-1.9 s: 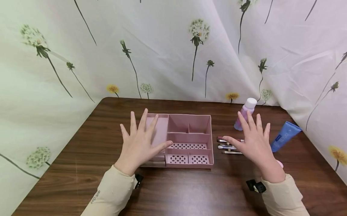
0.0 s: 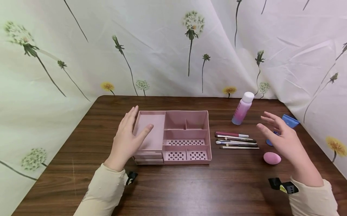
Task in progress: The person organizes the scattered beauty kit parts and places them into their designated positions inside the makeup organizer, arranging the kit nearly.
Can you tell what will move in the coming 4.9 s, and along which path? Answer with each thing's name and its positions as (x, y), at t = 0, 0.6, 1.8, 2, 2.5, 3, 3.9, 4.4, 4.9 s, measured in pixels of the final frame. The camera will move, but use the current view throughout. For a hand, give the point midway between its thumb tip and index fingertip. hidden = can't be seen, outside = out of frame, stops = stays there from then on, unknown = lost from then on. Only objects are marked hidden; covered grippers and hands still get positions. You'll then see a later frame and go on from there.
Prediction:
pink makeup sponge: (272, 158) (272, 158) (270, 156) (268, 153) (260, 147) (251, 139) (233, 134) (220, 134) (207, 134)
left hand: (138, 115) (133, 116) (132, 120) stops
right hand: (254, 118) (258, 139) (259, 154) (257, 152) (249, 146) (243, 138) (225, 134) (212, 134) (199, 135)

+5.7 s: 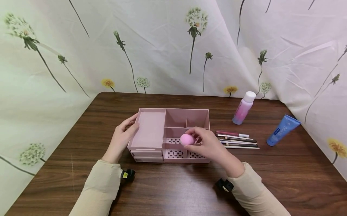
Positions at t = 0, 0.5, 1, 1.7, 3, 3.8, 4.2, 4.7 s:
pink makeup sponge: (187, 140) (181, 146) (178, 149) (177, 152) stops
right hand: (179, 141) (172, 147) (170, 150) (171, 151) (203, 123) (221, 127) (222, 131) (223, 133)

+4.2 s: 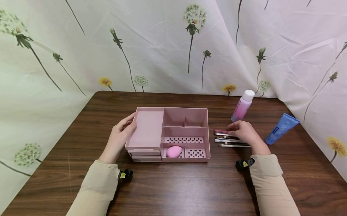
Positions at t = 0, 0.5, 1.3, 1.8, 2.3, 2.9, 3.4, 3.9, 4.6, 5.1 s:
dark pink makeup pencil: (229, 132) (229, 132) (228, 132) (228, 131) (228, 128) (227, 120) (223, 115) (206, 119) (190, 130) (184, 137)
right hand: (221, 130) (221, 132) (221, 131) (221, 132) (221, 129) (220, 122) (215, 116) (199, 121) (183, 131) (177, 136)

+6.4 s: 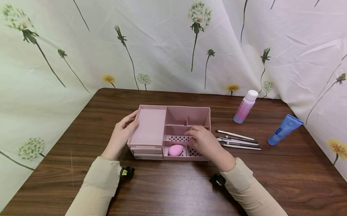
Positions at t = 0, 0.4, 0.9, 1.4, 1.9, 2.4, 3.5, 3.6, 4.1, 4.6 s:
right hand: (181, 136) (185, 130) (204, 119) (224, 111) (245, 105) (265, 102) (285, 111) (284, 112) (275, 125) (270, 123)

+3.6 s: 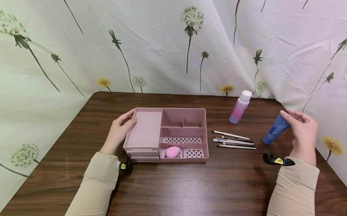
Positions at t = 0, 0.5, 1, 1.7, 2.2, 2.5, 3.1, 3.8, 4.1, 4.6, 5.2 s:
blue cosmetic tube: (278, 128) (277, 128) (274, 127) (260, 115) (246, 112) (238, 110) (215, 113) (199, 108) (191, 107) (183, 110) (178, 118)
right hand: (277, 111) (269, 124) (264, 122) (252, 111) (239, 106) (233, 102) (210, 107) (193, 102) (184, 101) (174, 105) (168, 110)

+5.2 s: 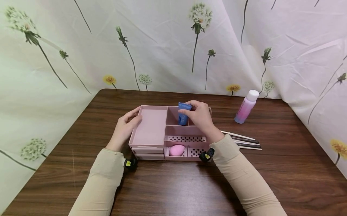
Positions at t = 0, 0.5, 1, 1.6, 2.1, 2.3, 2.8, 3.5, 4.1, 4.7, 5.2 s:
right hand: (174, 108) (177, 112) (189, 109) (208, 105) (225, 101) (234, 98) (249, 93) (243, 98) (241, 99) (247, 101) (248, 102)

